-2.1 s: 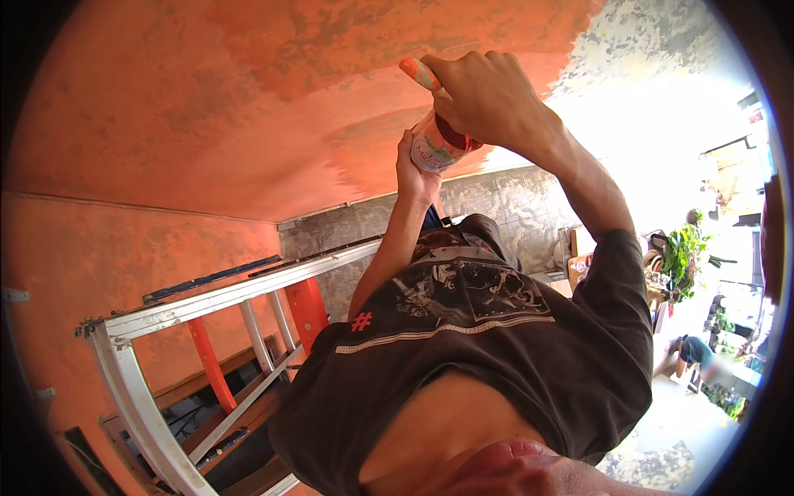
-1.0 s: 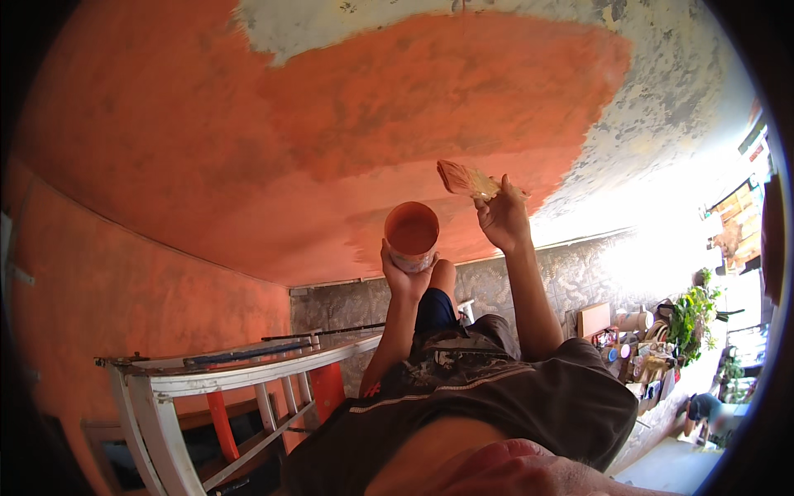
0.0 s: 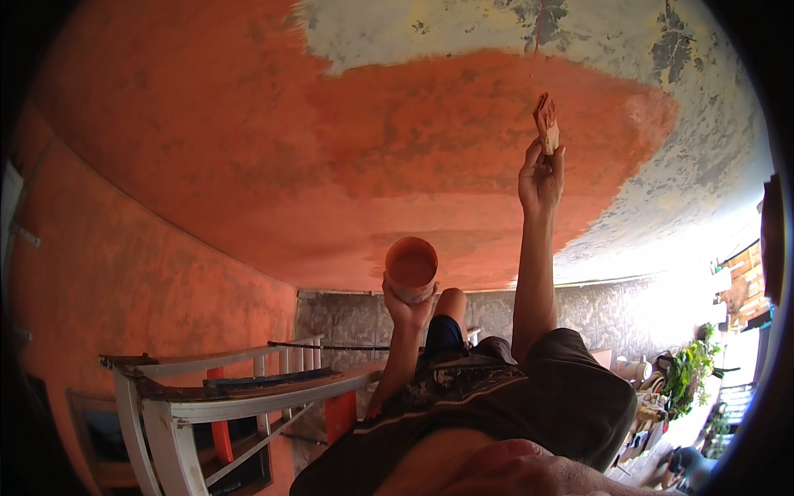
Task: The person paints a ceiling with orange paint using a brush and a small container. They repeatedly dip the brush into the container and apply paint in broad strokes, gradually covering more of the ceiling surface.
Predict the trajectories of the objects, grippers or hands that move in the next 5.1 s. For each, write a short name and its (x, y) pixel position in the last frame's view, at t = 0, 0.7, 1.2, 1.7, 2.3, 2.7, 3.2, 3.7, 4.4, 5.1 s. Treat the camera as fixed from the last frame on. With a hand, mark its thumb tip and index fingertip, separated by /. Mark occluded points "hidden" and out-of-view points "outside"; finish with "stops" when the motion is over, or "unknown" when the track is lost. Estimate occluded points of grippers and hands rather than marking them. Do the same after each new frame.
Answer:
small orange paint container: (411, 269) (404, 269) (403, 269) (411, 267) (423, 248) (435, 218) (438, 208) (442, 208) (415, 224) (419, 224)
wooden-handled paintbrush: (548, 130) (528, 81) (473, 71) (613, 91) (652, 96) (567, 77) (693, 123) (669, 98) (685, 115) (679, 116)
left hand: (384, 276)/(409, 259) (381, 275)/(402, 259) (379, 271)/(409, 258) (389, 268)/(416, 254) (412, 247)/(438, 236) (423, 218)/(451, 208) (430, 205)/(455, 197) (436, 208)/(460, 199) (412, 222)/(436, 211) (412, 225)/(435, 214)
right hand: (566, 150)/(552, 134) (522, 74)/(531, 62) (461, 70)/(467, 52) (597, 82)/(607, 75) (644, 84)/(646, 73) (571, 80)/(575, 53) (682, 104)/(686, 99) (665, 91)/(664, 81) (684, 106)/(686, 97) (674, 105)/(674, 97)

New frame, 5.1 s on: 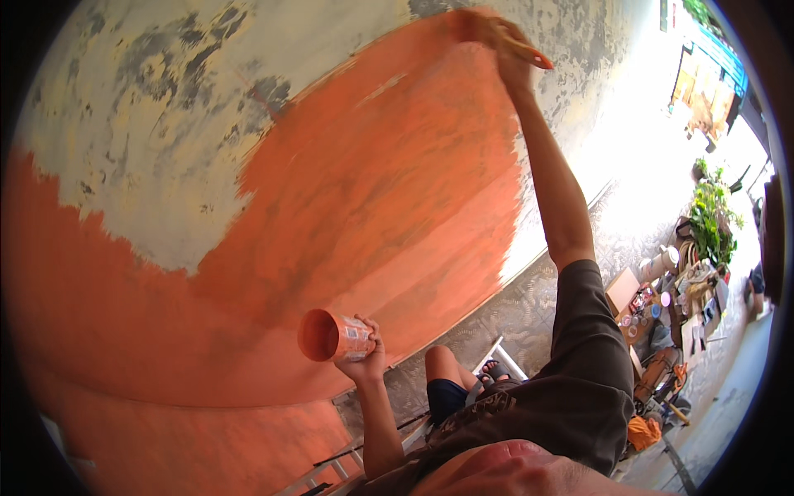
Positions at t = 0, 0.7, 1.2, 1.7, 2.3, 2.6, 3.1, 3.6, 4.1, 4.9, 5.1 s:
wooden-handled paintbrush: (502, 40) (381, 108) (309, 180) (285, 169) (208, 276) (210, 251) (206, 277) (244, 237) (242, 237) (296, 210) (300, 211)
left hand: (330, 341)/(344, 319) (334, 335)/(353, 310) (321, 356)/(337, 331) (316, 363)/(329, 337) (323, 353)/(328, 334) (316, 361)/(320, 341) (324, 355)/(330, 335) (316, 359)/(319, 338) (313, 366)/(315, 346) (315, 362)/(318, 341) (320, 360)/(323, 339)
right hand: (488, 36)/(484, 26) (369, 102)/(366, 85) (307, 181)/(294, 161) (283, 181)/(269, 156) (214, 276)/(188, 263) (217, 252)/(197, 238) (212, 276)/(189, 266) (222, 235)/(215, 222) (234, 246)/(224, 231) (282, 212)/(282, 195) (280, 208)/(277, 191)

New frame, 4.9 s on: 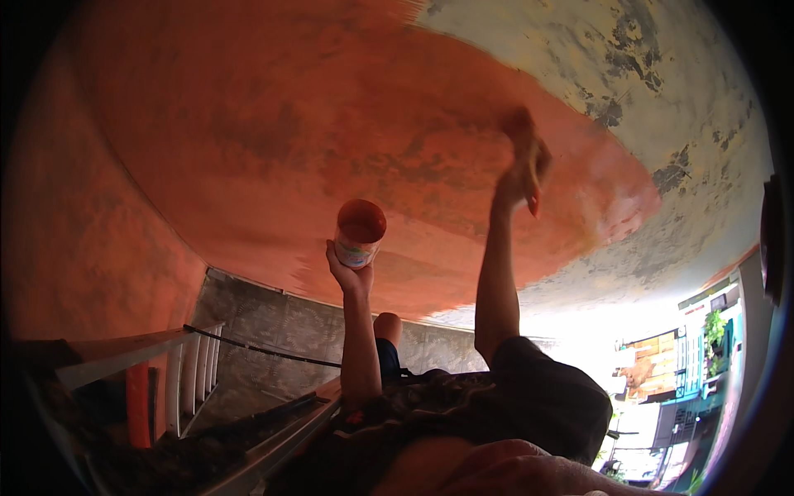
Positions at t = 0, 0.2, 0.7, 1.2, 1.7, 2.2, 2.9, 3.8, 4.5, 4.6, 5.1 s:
small orange paint container: (359, 233) (364, 236) (342, 236) (354, 234) (344, 242) (363, 243) (364, 247) (349, 260) (356, 248) (361, 248) (367, 256)
wooden-handled paintbrush: (527, 155) (538, 163) (459, 96) (597, 166) (544, 98) (614, 171) (646, 206) (654, 223) (655, 224) (668, 238) (612, 150)
left hand: (326, 241)/(343, 226) (330, 244)/(348, 229) (320, 245)/(335, 230) (340, 237)/(361, 224) (328, 245)/(354, 231) (348, 245)/(374, 234) (349, 247)/(379, 239) (347, 255)/(372, 245) (353, 251)/(376, 238) (356, 253)/(379, 239) (359, 255)/(387, 244)
right hand: (522, 144)/(530, 137) (533, 144)/(541, 135) (473, 103)/(481, 86) (589, 164)/(606, 144) (543, 97)/(558, 76) (603, 151)/(618, 141) (654, 199)/(655, 196) (661, 199)/(659, 197) (665, 216)/(658, 216) (673, 224)/(668, 224) (615, 153)/(617, 148)

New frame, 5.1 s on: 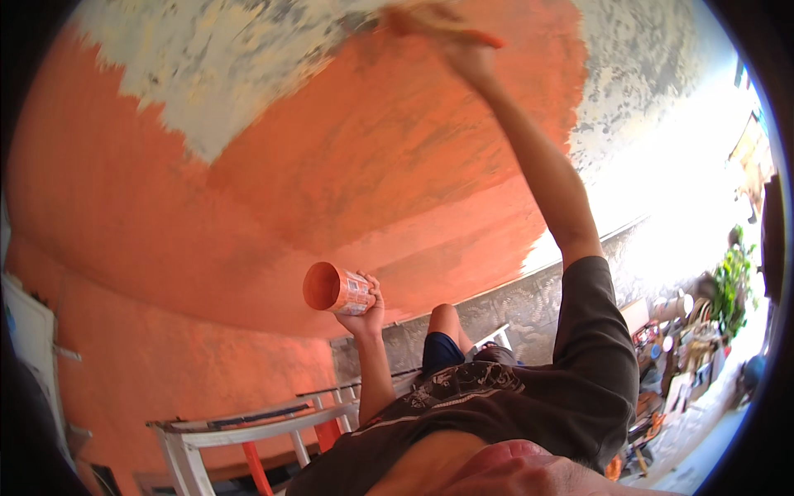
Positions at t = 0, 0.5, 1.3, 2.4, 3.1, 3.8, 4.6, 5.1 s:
small orange paint container: (337, 290) (348, 293) (380, 284) (359, 295) (367, 288) (399, 308) (428, 317) (434, 315)
wooden-handled paintbrush: (438, 29) (383, 67) (358, 60) (240, 157) (320, 90) (514, 255) (448, 318) (451, 319)
left hand: (331, 294)/(348, 272) (335, 306)/(353, 279) (359, 299)/(371, 279) (343, 306)/(362, 283) (351, 298)/(370, 277) (379, 314)/(399, 297) (397, 309)/(423, 294) (401, 309)/(431, 295)
right hand: (441, 28)/(441, 20) (375, 57)/(371, 40) (341, 47)/(350, 44) (244, 155)/(218, 136) (326, 90)/(307, 72) (525, 249)/(517, 252) (441, 314)/(451, 311) (441, 314)/(455, 316)

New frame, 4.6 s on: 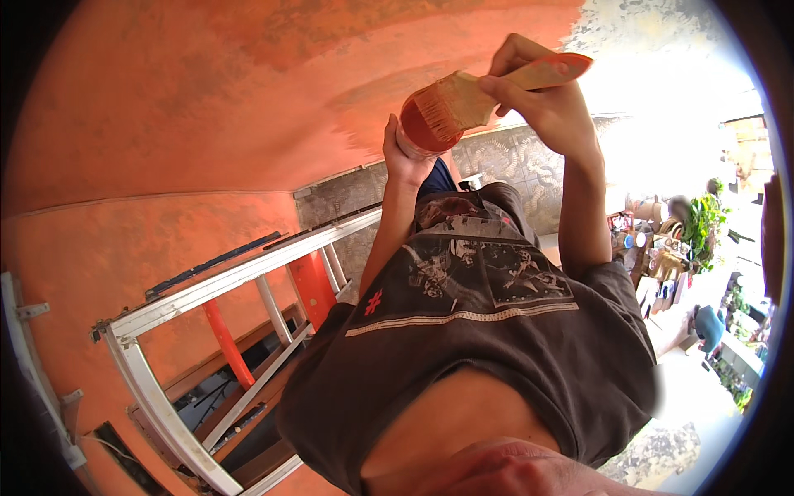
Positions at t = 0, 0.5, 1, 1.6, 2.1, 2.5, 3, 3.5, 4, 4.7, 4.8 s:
small orange paint container: (426, 126) (434, 124) (434, 124) (424, 121) (421, 109) (425, 102) (417, 111) (422, 111) (411, 108) (418, 104) (417, 103)
wooden-handled paintbrush: (490, 91) (486, 100) (462, 95) (447, 92) (450, 99) (459, 92) (457, 80) (458, 77) (454, 89) stops
left hand: (386, 115)/(419, 99) (393, 114)/(430, 100) (393, 114)/(429, 98) (385, 112)/(419, 95) (379, 107)/(412, 87) (378, 104)/(408, 84) (375, 107)/(401, 87) (378, 106)/(404, 88) (364, 112)/(395, 90) (375, 108)/(398, 90) (373, 109)/(395, 91)
right hand: (482, 82)/(493, 83) (472, 93)/(492, 96) (441, 98)/(458, 94) (431, 96)/(445, 92) (434, 104)/(439, 93) (438, 88)/(448, 85) (462, 63)/(469, 71) (471, 61)/(475, 70) (437, 79)/(454, 85) (434, 90)/(432, 80) (433, 89)/(435, 81)

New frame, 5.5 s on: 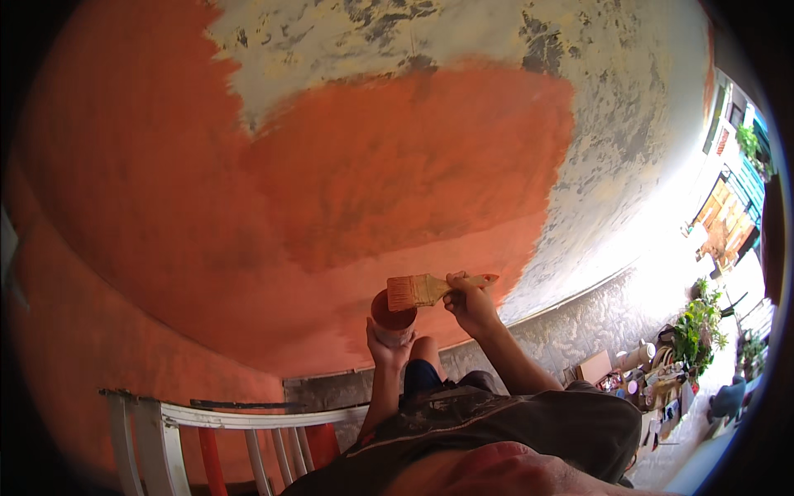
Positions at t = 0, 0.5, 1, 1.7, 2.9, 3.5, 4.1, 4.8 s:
small orange paint container: (392, 319) (400, 297) (398, 280) (360, 265) (354, 275) (365, 272) (351, 275) (364, 271)
wooden-handled paintbrush: (437, 289) (438, 276) (440, 261) (404, 155) (317, 106) (463, 65) (345, 84) (307, 111)
left hand: (366, 319)/(390, 306) (378, 299)/(405, 284) (373, 284)/(401, 269) (341, 275)/(366, 257) (338, 282)/(362, 265) (347, 280)/(369, 263) (333, 287)/(351, 269) (341, 285)/(361, 267)
right hand: (451, 275)/(455, 280) (465, 268)/(452, 267) (463, 256)/(451, 253) (417, 152)/(407, 139) (321, 118)/(316, 95) (445, 62)/(446, 47) (337, 87)/(337, 78) (289, 112)/(288, 95)

